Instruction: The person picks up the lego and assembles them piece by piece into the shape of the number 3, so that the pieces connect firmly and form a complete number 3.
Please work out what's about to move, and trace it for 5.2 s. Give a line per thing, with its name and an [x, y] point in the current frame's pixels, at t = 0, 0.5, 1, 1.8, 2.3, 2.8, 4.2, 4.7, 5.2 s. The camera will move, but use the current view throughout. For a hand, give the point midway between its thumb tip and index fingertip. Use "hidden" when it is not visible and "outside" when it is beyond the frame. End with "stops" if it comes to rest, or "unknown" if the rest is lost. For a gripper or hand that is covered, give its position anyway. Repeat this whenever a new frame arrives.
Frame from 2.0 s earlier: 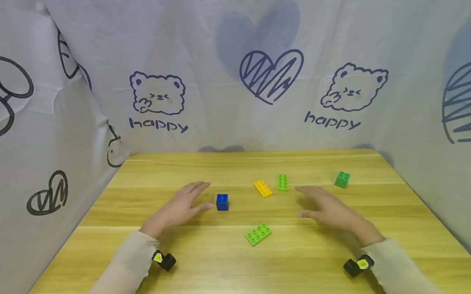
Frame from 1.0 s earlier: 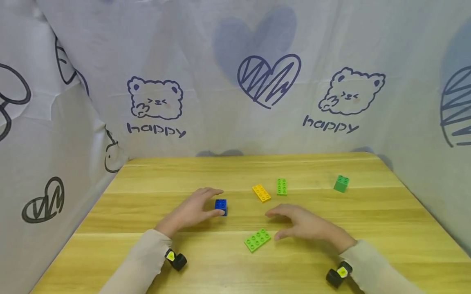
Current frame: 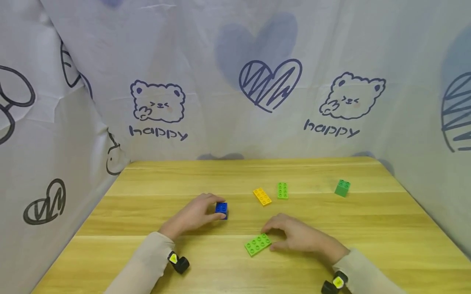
blue square brick: [222, 210] [221, 210] [221, 210] [224, 208] [231, 209] [241, 216] [260, 230] [263, 231] [264, 232]
light green flat brick: [258, 244] [258, 246] [257, 247] [259, 241] [259, 240] [258, 239] [254, 236] stops
left hand: [224, 205] [224, 205] [224, 205] [225, 204] [231, 205] [241, 212] [260, 227] stops

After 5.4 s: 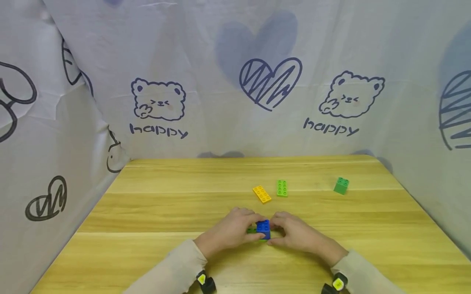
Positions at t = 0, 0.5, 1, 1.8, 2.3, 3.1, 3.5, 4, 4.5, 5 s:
right hand: [263, 233] [262, 232] [262, 231] [263, 233] [262, 232] [269, 212] [267, 199] [261, 194] stops

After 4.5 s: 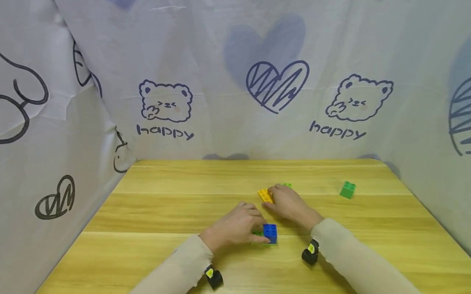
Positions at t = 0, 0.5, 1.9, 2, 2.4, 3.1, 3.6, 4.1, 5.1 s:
yellow flat brick: [266, 197] [266, 197] [278, 199] [279, 199] [282, 200] [278, 211] [274, 222] [268, 225] [265, 227]
right hand: [263, 195] [266, 196] [278, 198] [279, 198] [280, 198] [276, 209] [273, 219] [267, 222] [265, 223]

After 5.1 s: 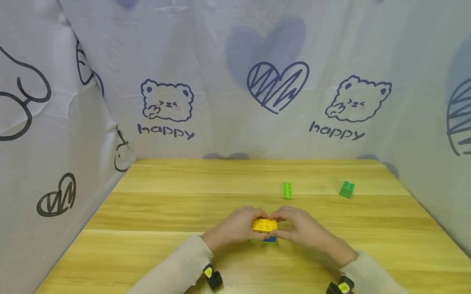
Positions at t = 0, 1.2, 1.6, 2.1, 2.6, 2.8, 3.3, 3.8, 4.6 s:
right hand: [265, 222] [265, 224] [265, 225] [265, 224] [265, 224] [266, 224] [270, 217] [288, 199] [318, 184]

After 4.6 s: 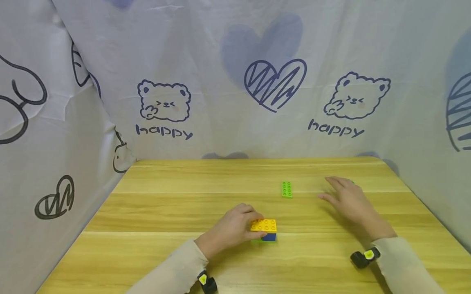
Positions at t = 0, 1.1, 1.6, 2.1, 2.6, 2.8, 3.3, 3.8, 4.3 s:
dark green square brick: hidden [346, 186] [346, 186] [344, 189] [339, 186] [337, 185] [329, 183] [319, 185] [305, 191]
right hand: [317, 183] [337, 180] [337, 181] [334, 182] [330, 179] [328, 179] [320, 179] [311, 181] [297, 188]

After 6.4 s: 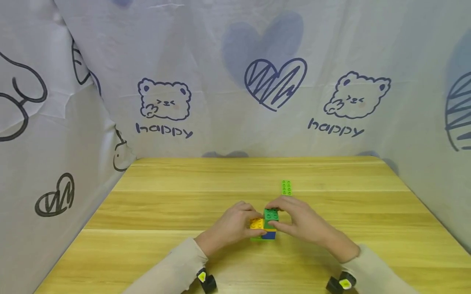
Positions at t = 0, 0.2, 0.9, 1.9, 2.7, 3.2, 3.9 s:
right hand: [264, 214] [262, 214] [263, 214] [267, 213] [269, 214] [268, 213] [281, 187]

